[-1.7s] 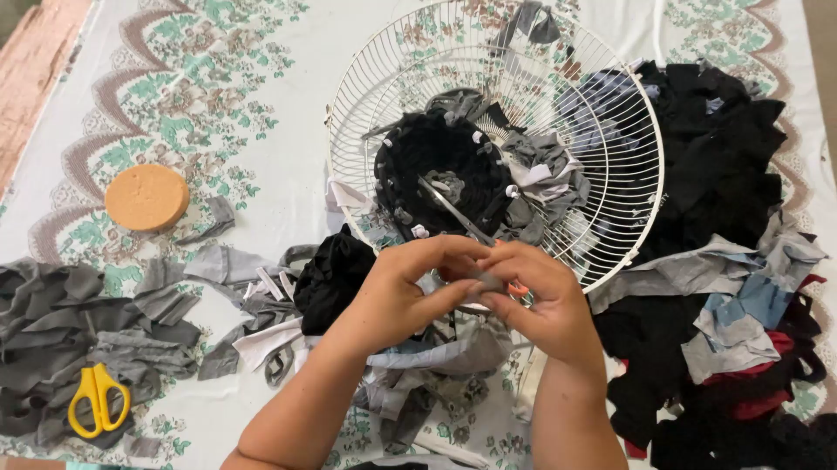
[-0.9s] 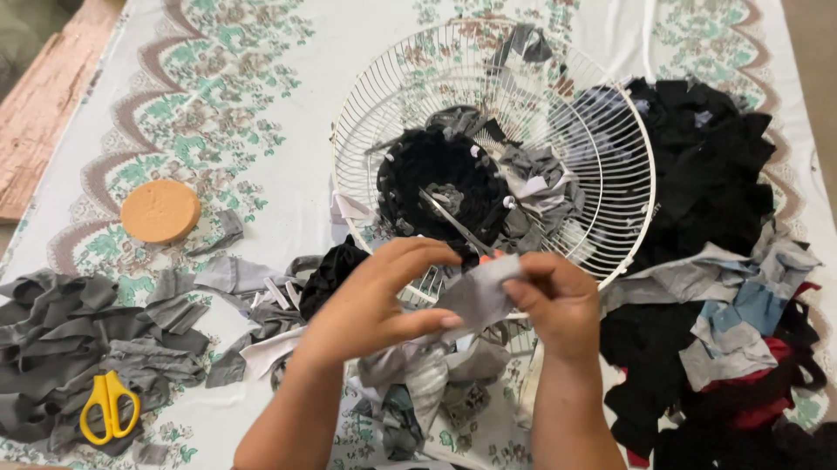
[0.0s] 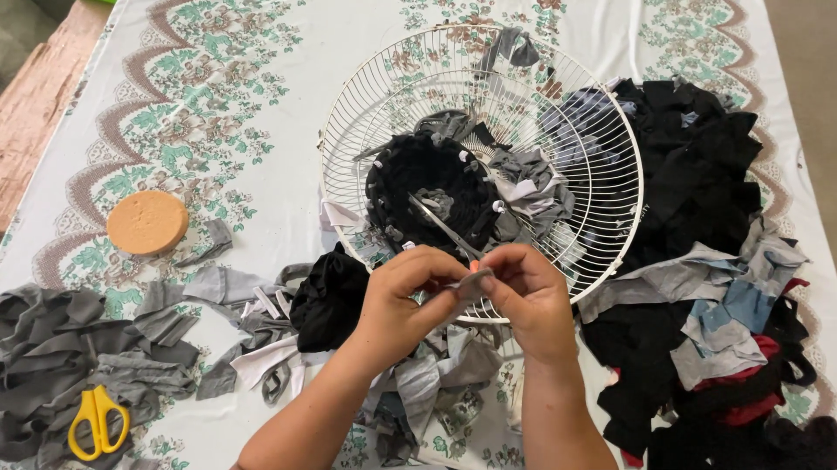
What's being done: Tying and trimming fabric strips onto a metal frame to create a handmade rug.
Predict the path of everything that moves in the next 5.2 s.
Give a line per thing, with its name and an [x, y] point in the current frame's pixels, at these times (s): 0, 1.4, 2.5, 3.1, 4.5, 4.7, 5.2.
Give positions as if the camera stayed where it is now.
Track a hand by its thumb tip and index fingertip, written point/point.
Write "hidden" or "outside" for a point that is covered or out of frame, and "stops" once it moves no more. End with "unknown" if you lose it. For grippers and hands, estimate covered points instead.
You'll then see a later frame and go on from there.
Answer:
long grey fabric strip: [471, 287] [479, 282] [501, 290] [484, 309] [493, 291] [485, 307] [489, 292]
left hand: [464, 288]/[469, 280] [492, 312]/[478, 270] [482, 319]/[477, 310] [442, 371]/[425, 309] [493, 307]/[494, 295] [486, 304]/[488, 295] [486, 304]/[485, 289]
right hand: [477, 284]/[484, 269] [492, 275]/[490, 274] [522, 281]/[529, 282] [534, 276]/[533, 268] [492, 292]/[503, 289] [509, 292]/[506, 285] [498, 290]/[497, 282]

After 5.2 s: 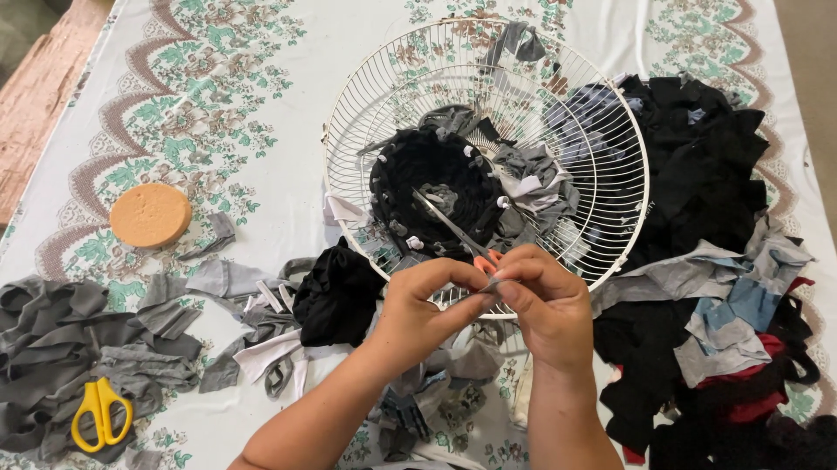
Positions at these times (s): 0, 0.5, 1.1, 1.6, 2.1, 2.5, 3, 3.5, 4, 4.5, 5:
long grey fabric strip: [492, 287] [491, 292] [493, 283] [491, 280] [486, 276] [474, 290] [489, 284] [486, 283] [492, 274] [483, 286] [470, 284]
left hand: [489, 300]/[488, 284] [487, 307]/[488, 296] [481, 296]/[481, 283] [479, 291]/[481, 280] [475, 288]/[478, 277] [469, 286]/[477, 276] [479, 293]/[484, 286] [479, 292]/[482, 283] [480, 292]/[481, 282] [474, 295]/[476, 289] [468, 286]/[474, 281]
right hand: [500, 286]/[500, 278] [506, 281]/[506, 278] [494, 289]/[496, 276] [497, 280]/[496, 270] [485, 285]/[486, 269] [479, 287]/[480, 287] [498, 280]/[500, 276] [505, 276]/[505, 269] [492, 282]/[495, 273] [480, 290]/[489, 282] [481, 276]/[477, 273]

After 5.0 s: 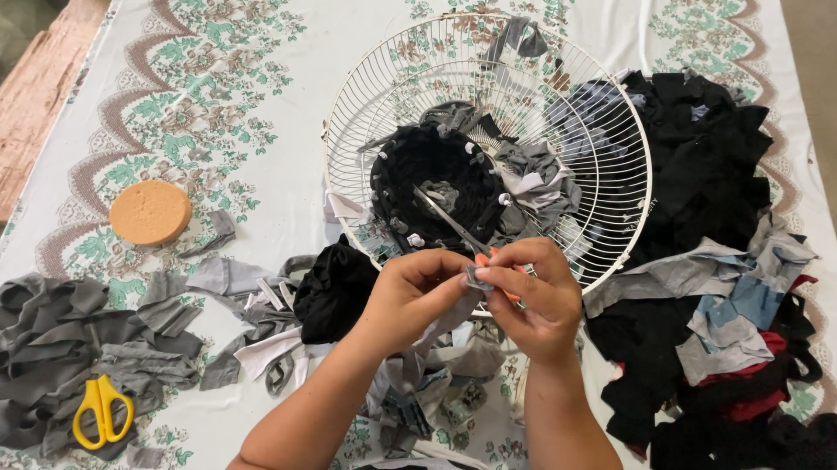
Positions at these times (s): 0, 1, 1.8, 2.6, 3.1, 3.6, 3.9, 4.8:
long grey fabric strip: [471, 282] [472, 286] [484, 270] [419, 235] [416, 238] [416, 237] [407, 239] [405, 233]
orange-handled scissors: [469, 240] [469, 240] [469, 240] [469, 240] [469, 240] [480, 233] [479, 233] [482, 339]
left hand: [469, 284]/[475, 279] [466, 283]/[476, 277] [426, 318]/[430, 300] [465, 294]/[457, 285] [455, 294]/[450, 295] [440, 285]/[436, 281] [429, 275]/[425, 270] [411, 263]/[401, 245]
right hand: [482, 275]/[478, 271] [478, 286]/[478, 277] [563, 262]/[571, 261] [473, 288]/[478, 291] [463, 292]/[462, 292] [490, 262]/[495, 240] [499, 266]/[498, 238] [476, 370]/[470, 319]

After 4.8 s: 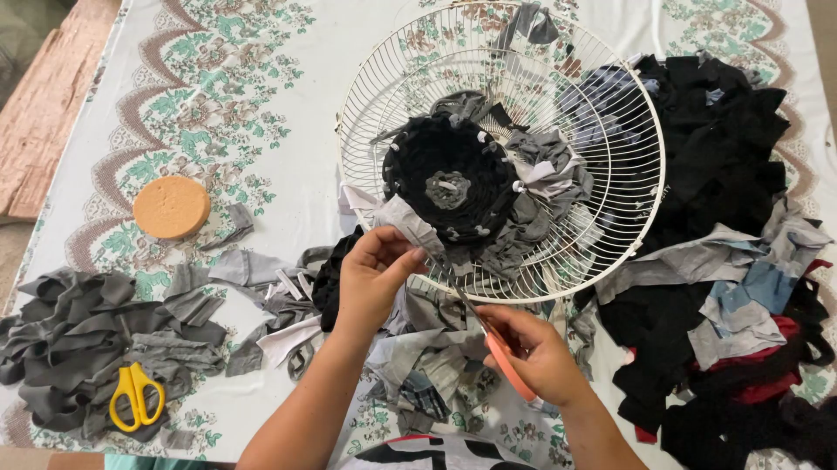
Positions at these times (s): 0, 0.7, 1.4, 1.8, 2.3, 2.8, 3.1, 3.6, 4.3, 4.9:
long grey fabric strip: [411, 225] [416, 225] [415, 223] [408, 221] [418, 236] [421, 238] [417, 247] [446, 257] [474, 288] [478, 286]
orange-handled scissors: [490, 333] [488, 335] [487, 336] [510, 286] [489, 236] [500, 238] stops
left hand: [417, 256]/[407, 237] [427, 261]/[417, 242] [428, 260]/[419, 242] [420, 253]/[409, 240] [440, 270]/[431, 267] [447, 279]/[440, 277] [438, 268]/[436, 279] [449, 277]/[448, 312] [471, 291]/[477, 296] [472, 282]/[472, 284]
right hand: [486, 363]/[479, 311] [483, 369]/[476, 313] [478, 364]/[475, 313] [524, 326]/[516, 279] [502, 256]/[504, 245] [455, 283]/[467, 273] [449, 283]/[467, 268] [502, 265]/[495, 257] [490, 282]/[486, 285] [489, 289]/[489, 287]

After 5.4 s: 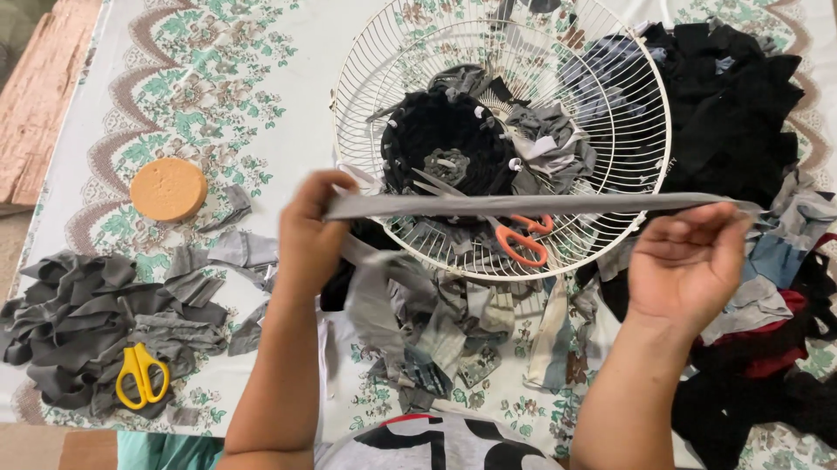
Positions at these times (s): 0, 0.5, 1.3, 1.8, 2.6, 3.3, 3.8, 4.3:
long grey fabric strip: [504, 205] [455, 235] [463, 219] [475, 245] [500, 241] [490, 212] [449, 261] [473, 285]
blue denim scrap: [425, 368] [425, 368] [359, 177] [342, 201] stops
left hand: [341, 214]/[352, 185] [429, 262]/[447, 242] [383, 223]/[348, 166] [444, 304]/[430, 298] [418, 272]/[426, 253] [386, 243]/[388, 218] [399, 241]/[412, 239] [453, 272]/[464, 294]
right hand: [748, 223]/[737, 213] [463, 296]/[463, 292] [489, 264]/[487, 252] [498, 271]/[501, 259] [605, 244]/[598, 237] [642, 236]/[630, 228] [498, 307]/[495, 305] [511, 302]/[518, 301]

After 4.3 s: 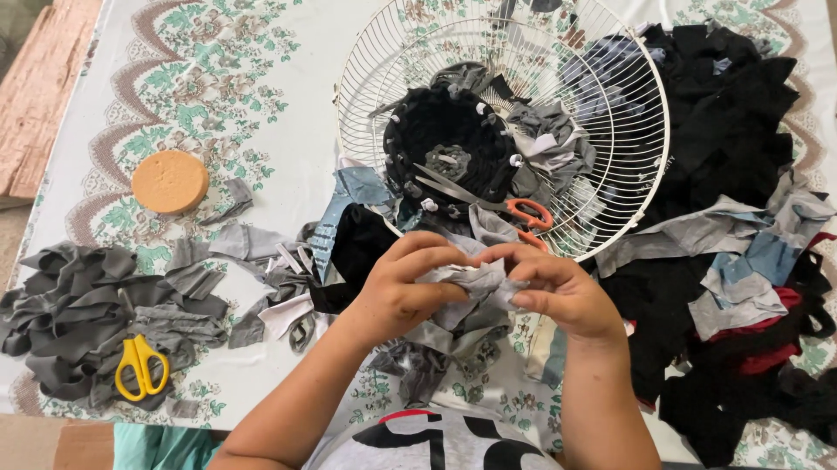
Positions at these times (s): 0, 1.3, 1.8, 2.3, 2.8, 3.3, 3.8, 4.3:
long grey fabric strip: [473, 285] [469, 293] [465, 271] [463, 276] [454, 276] [440, 246] [429, 241] [427, 246]
orange-handled scissors: [498, 209] [498, 209] [495, 208] [504, 243] [509, 255] [509, 289] [514, 299] [514, 298]
left hand: [454, 272]/[465, 295] [460, 306]/[464, 299] [445, 287]/[445, 288] [452, 281]/[451, 279] [447, 263]/[449, 253] [408, 238]/[416, 232] [381, 224]/[391, 216] [385, 228]/[391, 219]
right hand: [512, 302]/[518, 301] [470, 285]/[472, 284] [521, 243]/[512, 207] [476, 288]/[477, 228] [472, 293]/[477, 239] [508, 335]/[484, 270] [522, 345]/[505, 297] [517, 339]/[499, 290]

